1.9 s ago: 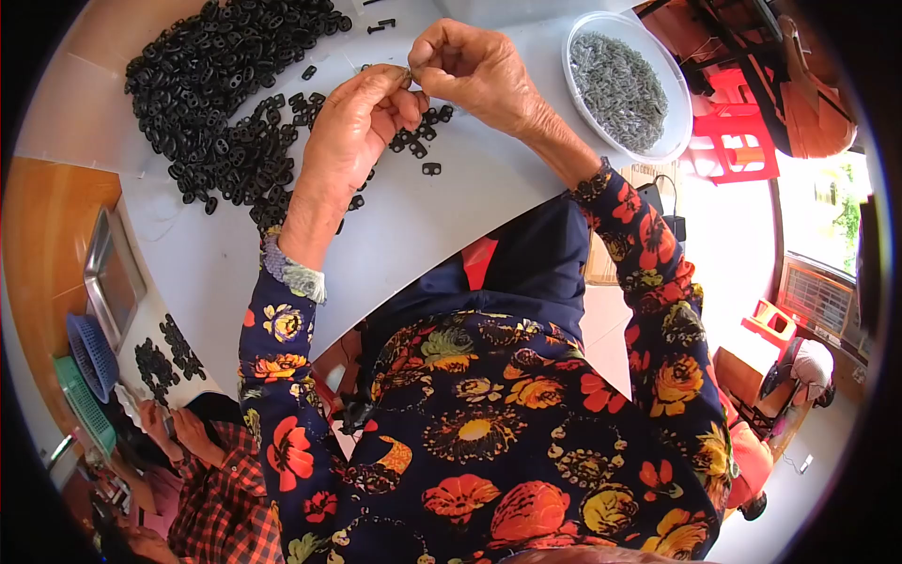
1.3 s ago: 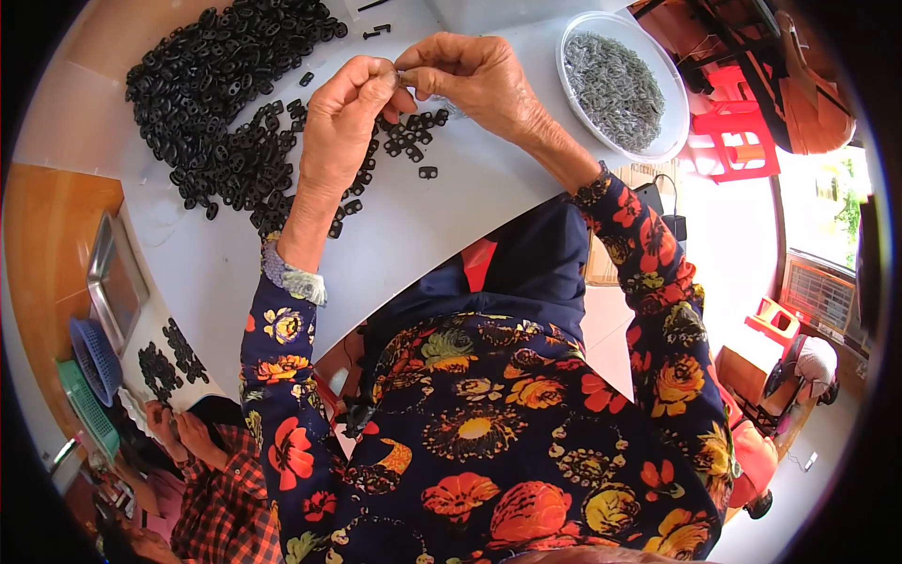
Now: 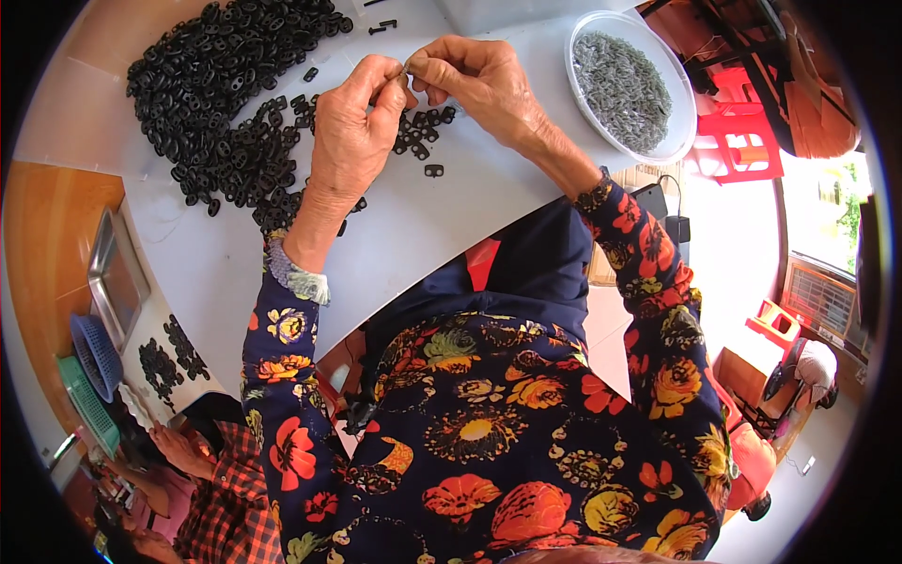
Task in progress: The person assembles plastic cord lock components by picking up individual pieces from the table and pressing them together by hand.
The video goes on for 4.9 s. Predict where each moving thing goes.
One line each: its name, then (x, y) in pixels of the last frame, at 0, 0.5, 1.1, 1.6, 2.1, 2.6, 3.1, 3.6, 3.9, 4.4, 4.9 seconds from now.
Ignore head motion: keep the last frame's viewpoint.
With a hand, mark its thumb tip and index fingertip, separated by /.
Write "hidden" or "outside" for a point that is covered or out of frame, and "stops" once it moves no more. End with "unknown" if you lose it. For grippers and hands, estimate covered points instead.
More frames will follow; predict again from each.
left hand: (398, 80)/(401, 75) (392, 81)/(392, 76) (400, 94)/(402, 73) (389, 72)/(399, 89) (391, 82)/(390, 90) (395, 82)/(407, 98) (403, 98)/(414, 70) (405, 84)/(409, 90) (393, 76)/(405, 96) (397, 61)/(398, 52) (428, 149)/(428, 164)
right hand: (417, 64)/(412, 73) (412, 73)/(407, 78) (421, 78)/(420, 85) (422, 70)/(422, 75) (420, 71)/(412, 71) (423, 78)/(419, 77) (422, 80)/(421, 87) (426, 78)/(424, 83) (428, 71)/(422, 67) (449, 54)/(446, 55) (419, 52)/(418, 52)

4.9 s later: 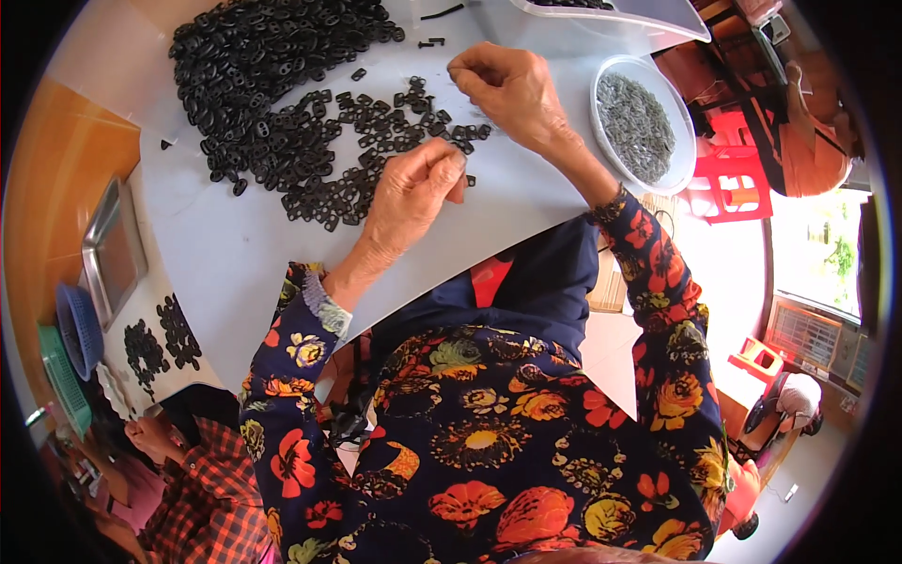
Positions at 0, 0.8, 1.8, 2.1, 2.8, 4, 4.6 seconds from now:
black cord lock plunger insert: hidden hidden hidden hidden (461, 108) (462, 125) (466, 128)
left hand: (463, 161)/(459, 176) (490, 169)/(487, 181) (495, 170)/(486, 184) (491, 170)/(485, 183) (469, 153)/(466, 163) (432, 131)/(433, 106) (462, 132)/(462, 130)
right hand: (463, 71)/(461, 72) (411, 50)/(400, 44) (407, 65)/(397, 61) (412, 77)/(415, 76) (470, 113)/(465, 103) (475, 132)/(468, 119) (475, 137)/(466, 130)

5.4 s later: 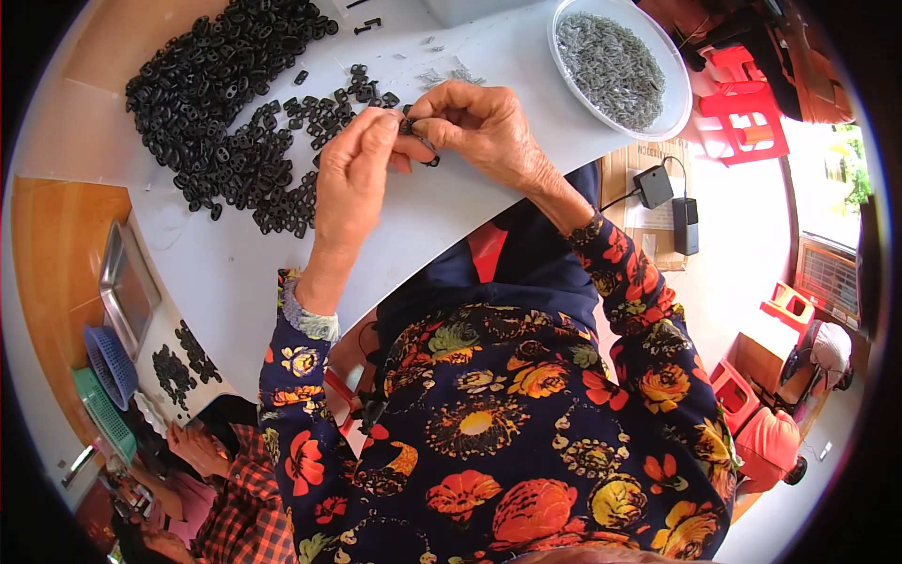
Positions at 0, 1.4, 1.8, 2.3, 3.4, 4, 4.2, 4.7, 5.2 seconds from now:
black cord lock plunger insert: (407, 125) (413, 122) (414, 124) (417, 127) (419, 112) stops
black oval cord lock housing: hidden hidden hidden hidden hidden hidden (255, 107) (284, 133) (294, 136)
left hand: (402, 122)/(410, 127) (403, 130)/(411, 130) (406, 132)/(410, 131) (411, 139)/(413, 131) (368, 97)/(375, 93) (261, 93)/(266, 81) (249, 112)/(253, 101) (277, 140)/(279, 131) (300, 139)/(296, 133)

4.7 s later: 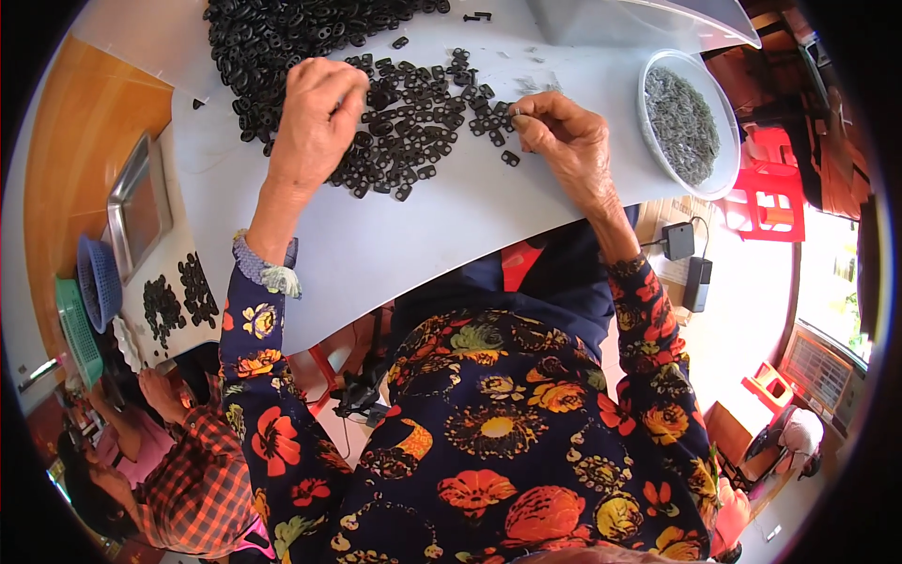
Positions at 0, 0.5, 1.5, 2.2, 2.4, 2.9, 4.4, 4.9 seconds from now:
black cord lock plunger insert: (511, 114) (508, 113) (488, 119) (480, 119) (482, 119) (487, 115) (487, 115) (491, 127)
black oval cord lock housing: (366, 87) (375, 94) (454, 86) (466, 109) (471, 108) (467, 111) (481, 109) (486, 124)
left hand: (356, 93)/(362, 84) (379, 99)/(378, 92) (451, 91)/(459, 88) (460, 104)/(474, 115) (466, 107)/(476, 124) (463, 111)/(470, 123) (471, 110)/(468, 122) (474, 116)/(456, 128)

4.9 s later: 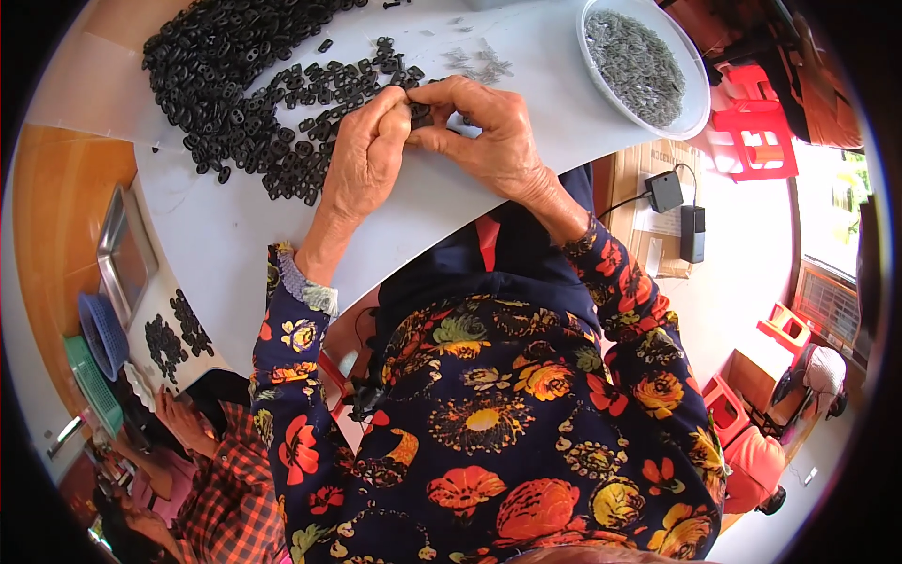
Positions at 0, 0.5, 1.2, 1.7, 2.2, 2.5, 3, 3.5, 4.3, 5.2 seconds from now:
black cord lock plunger insert: (423, 113) (422, 116) (427, 114) (431, 118) (428, 116) (430, 116) (422, 101) (427, 105) (426, 112) (451, 115)
black oval cord lock housing: (417, 111) (418, 116) (423, 114) (427, 118) (423, 116) (425, 116) (418, 101) (423, 105) (421, 113) (447, 115)
left hand: (403, 106)/(390, 122) (407, 109)/(406, 112) (404, 106)/(408, 118) (409, 109)/(412, 126) (408, 108)/(408, 127) (411, 107)/(411, 127) (413, 102)/(410, 126) (408, 106)/(410, 123) (385, 99)/(399, 126) (422, 120)/(429, 108)
right hand: (416, 140)/(417, 98) (417, 138)/(416, 104) (421, 133)/(423, 106) (425, 136)/(427, 108) (421, 135)/(422, 107) (422, 132)/(424, 104) (435, 109)/(423, 86) (431, 122)/(424, 91) (433, 120)/(421, 107) (432, 126)/(437, 118)

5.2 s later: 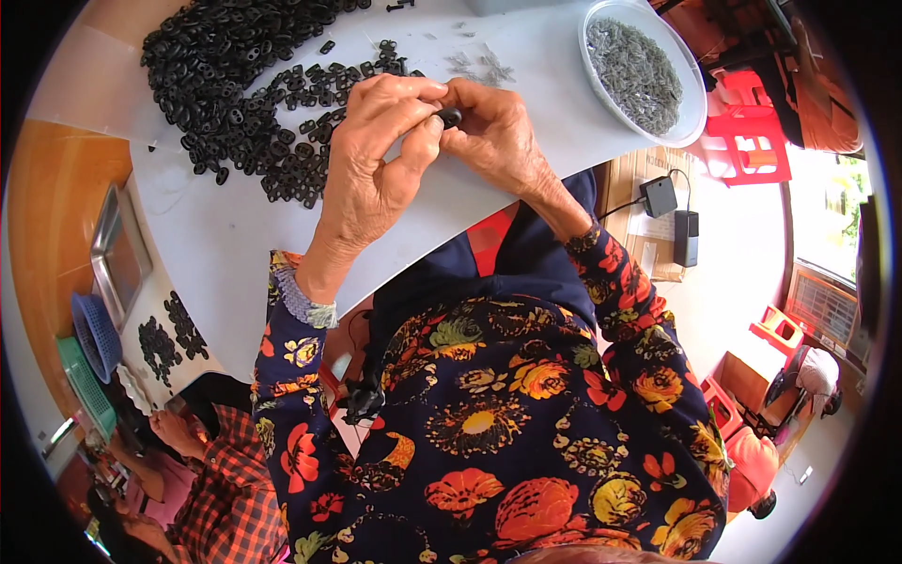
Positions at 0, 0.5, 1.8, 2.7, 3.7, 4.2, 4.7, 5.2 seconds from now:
black cord lock plunger insert: (452, 118) (433, 102) (424, 103) (423, 118) (428, 125) (429, 125) (436, 101) hidden
black oval cord lock housing: (448, 118) (405, 93) (417, 103) (419, 116) (424, 125) (425, 125) (431, 101) hidden
left hand: (424, 122)/(431, 111) (395, 99)/(406, 109) (407, 111)/(408, 119) (401, 108)/(395, 129) (408, 120)/(411, 137) (409, 115)/(411, 138) (420, 119)/(420, 144) (448, 139)/(442, 160)
right hand: (432, 129)/(437, 121) (443, 106)/(437, 95) (437, 113)/(433, 96) (416, 143)/(419, 100) (421, 145)/(423, 111) (421, 140)/(422, 114) (442, 99)/(436, 82) (440, 20)/(433, 13)

